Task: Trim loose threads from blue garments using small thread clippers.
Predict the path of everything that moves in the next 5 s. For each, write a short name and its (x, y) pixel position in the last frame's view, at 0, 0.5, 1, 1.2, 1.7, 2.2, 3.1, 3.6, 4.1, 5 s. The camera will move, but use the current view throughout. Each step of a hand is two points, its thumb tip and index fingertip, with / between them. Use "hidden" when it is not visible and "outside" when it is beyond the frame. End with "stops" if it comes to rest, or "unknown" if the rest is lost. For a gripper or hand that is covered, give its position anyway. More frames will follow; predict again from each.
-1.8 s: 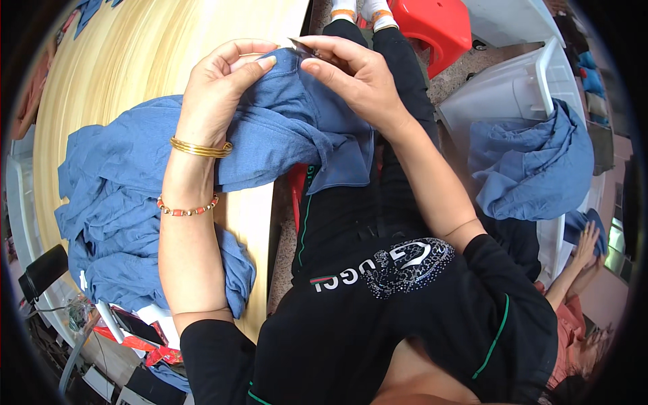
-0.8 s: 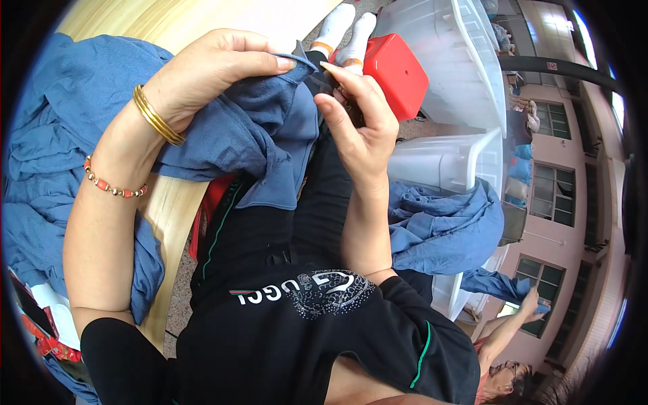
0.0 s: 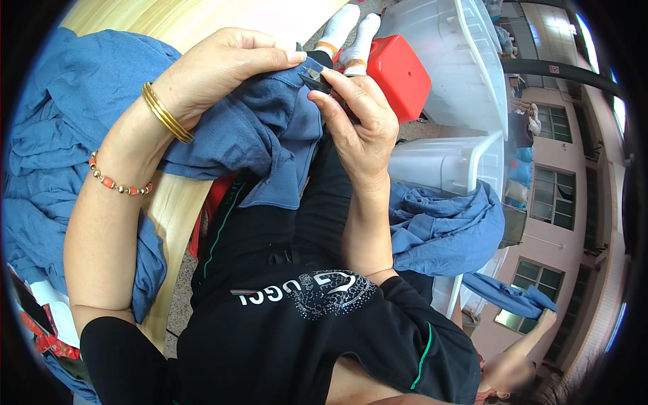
small black thread clippers: (318, 81) (329, 70) (334, 69) (358, 75) (450, 108) (328, 106) (323, 98) (322, 101) (315, 92) (328, 68)
blue collared shirt: (233, 127) (235, 129) (228, 131) (226, 131) (240, 129) (235, 136) (229, 142) (229, 148) (225, 148) (217, 130)
left hand: (301, 54)/(304, 68) (299, 66)/(303, 74) (300, 67)/(302, 69) (288, 73)/(292, 72) (294, 70)/(304, 79) (289, 81)/(299, 82) (291, 90)/(296, 94) (295, 90)/(295, 92) (285, 82)/(289, 83) (247, 43)/(257, 46)
right hand: (314, 97)/(326, 70) (316, 83)/(319, 59) (299, 82)/(301, 61) (318, 81)/(323, 81) (401, 94)/(407, 95) (315, 118)/(331, 78) (322, 115)/(330, 84) (325, 113)/(329, 86) (301, 94)/(293, 86) (311, 60)/(311, 74)

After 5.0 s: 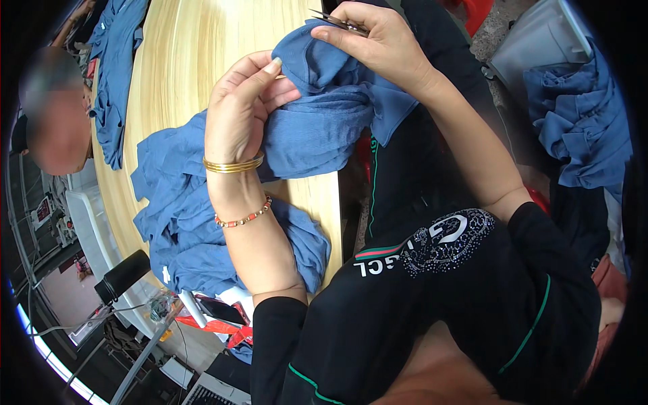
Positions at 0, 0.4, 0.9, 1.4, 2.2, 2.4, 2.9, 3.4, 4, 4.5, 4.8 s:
small black thread clippers: (342, 23) (351, 15) (364, 10) (327, 62) (333, 65) (353, 27) (450, 1) hidden hidden hidden (416, 37)
blue collared shirt: (304, 127) (315, 128) (299, 126) (301, 126) (302, 129) (310, 114) (269, 85) (218, 76) stops
blue collared shirt: (208, 253) (208, 253) (208, 253) (208, 253) (208, 253) (208, 253) (208, 253) (208, 253) (244, 216) (269, 187) (259, 189)
left hand: (271, 63)/(281, 56) (331, 74)/(307, 77) (295, 80)/(304, 70) (289, 75)/(297, 67) (292, 80)/(302, 72) (323, 129)/(320, 74) (242, 46)/(267, 21) (210, 78)/(208, 52) (295, 168)/(284, 146) (262, 165)/(241, 126) (289, 173)/(330, 130)
right hand: (323, 31)/(338, 37) (318, 17)/(325, 22) (334, 8)/(348, 19) (327, 69)/(314, 51) (327, 73)/(311, 57) (355, 41)/(343, 22) (450, 9)/outside (447, 10)/outside (433, 24)/(424, 12) (434, 32)/(419, 27) (430, 37)/(419, 31)

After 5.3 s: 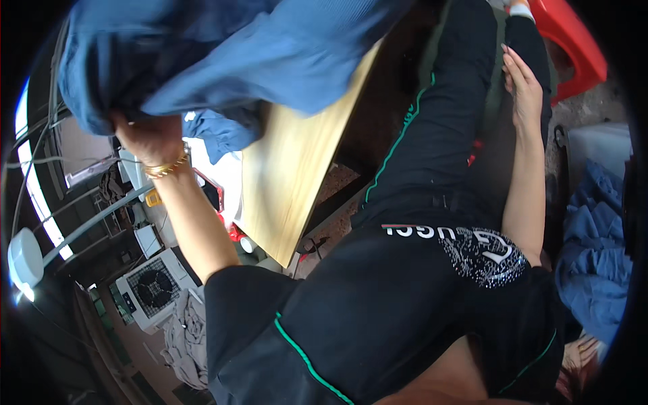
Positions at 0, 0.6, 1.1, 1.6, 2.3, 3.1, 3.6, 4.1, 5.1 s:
small black thread clippers: hidden hidden hidden (465, 84) (603, 153) (503, 115) (484, 116) (476, 113) (474, 110)
blue collared shirt: (223, 61) (229, 94) (385, 94) (393, 110) (406, 133) (423, 147) (422, 144) stops
left hand: (112, 106)/(131, 65) (370, 123)/(359, 85) (400, 139)/(394, 128) (324, 44)/(323, 33) (199, 169)/(211, 154) (447, 90)/(446, 77) (450, 98)/(445, 92) (450, 95)/(451, 96) (413, 79)/(411, 78)
right hand: (509, 59)/(506, 48) (517, 65)/(514, 55) (511, 57)/(506, 48) (455, 87)/(451, 78) (573, 150)/(566, 120) (488, 122)/(487, 102) (478, 121)/(476, 100) (470, 118)/(470, 98) (469, 116)/(466, 97)

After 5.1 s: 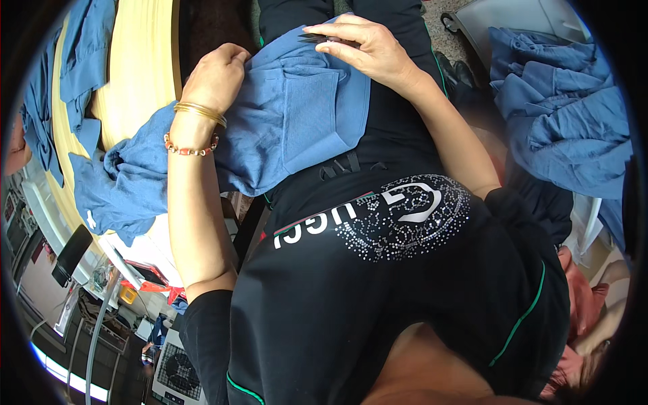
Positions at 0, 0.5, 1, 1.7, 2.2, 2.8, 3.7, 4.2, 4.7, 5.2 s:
small black thread clippers: (326, 39) (297, 52) (297, 48) (295, 47) (299, 48) (295, 51) (301, 45) (299, 45) (287, 65) (282, 79)
blue collared shirt: (268, 116) (266, 123) (265, 120) (263, 121) (262, 122) (262, 123) (261, 124) (261, 125) (257, 138) (242, 134)
left hand: (244, 51)/(245, 51) (256, 58)/(258, 58) (260, 53)/(266, 55) (259, 53)/(263, 55) (260, 52)/(266, 56) (262, 53)/(269, 55) (259, 52)/(266, 56) (235, 82)/(239, 73) (242, 96)/(234, 78) (216, 72)/(225, 70)
right hand: (324, 48)/(309, 31) (296, 61)/(278, 44) (292, 59)/(275, 43) (295, 55)/(279, 41) (295, 57)/(280, 42) (295, 60)/(277, 46) (297, 54)/(283, 41) (297, 54)/(279, 39) (287, 75)/(267, 60) (285, 91)/(260, 75)

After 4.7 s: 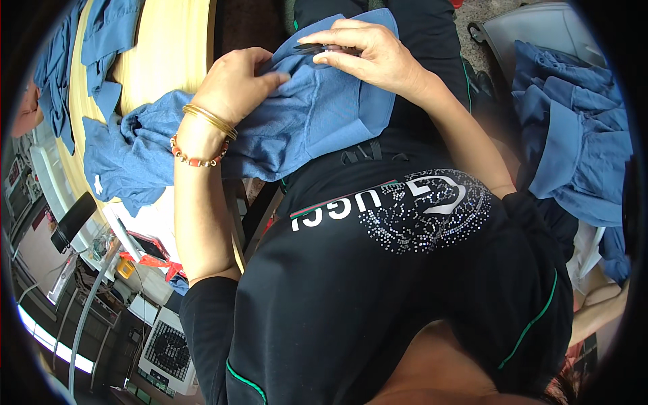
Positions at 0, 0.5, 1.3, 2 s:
small black thread clippers: (324, 49) (318, 61) (295, 59) (391, 2)
blue collared shirt: (283, 116) (270, 110) (268, 116) (249, 121)
left hand: (273, 74)/(267, 56) (252, 45)/(260, 45) (263, 49)/(266, 30) (252, 119)/(279, 84)
right hand: (322, 58)/(304, 41) (319, 73)/(297, 54) (296, 68)/(282, 49) (387, 13)/outside

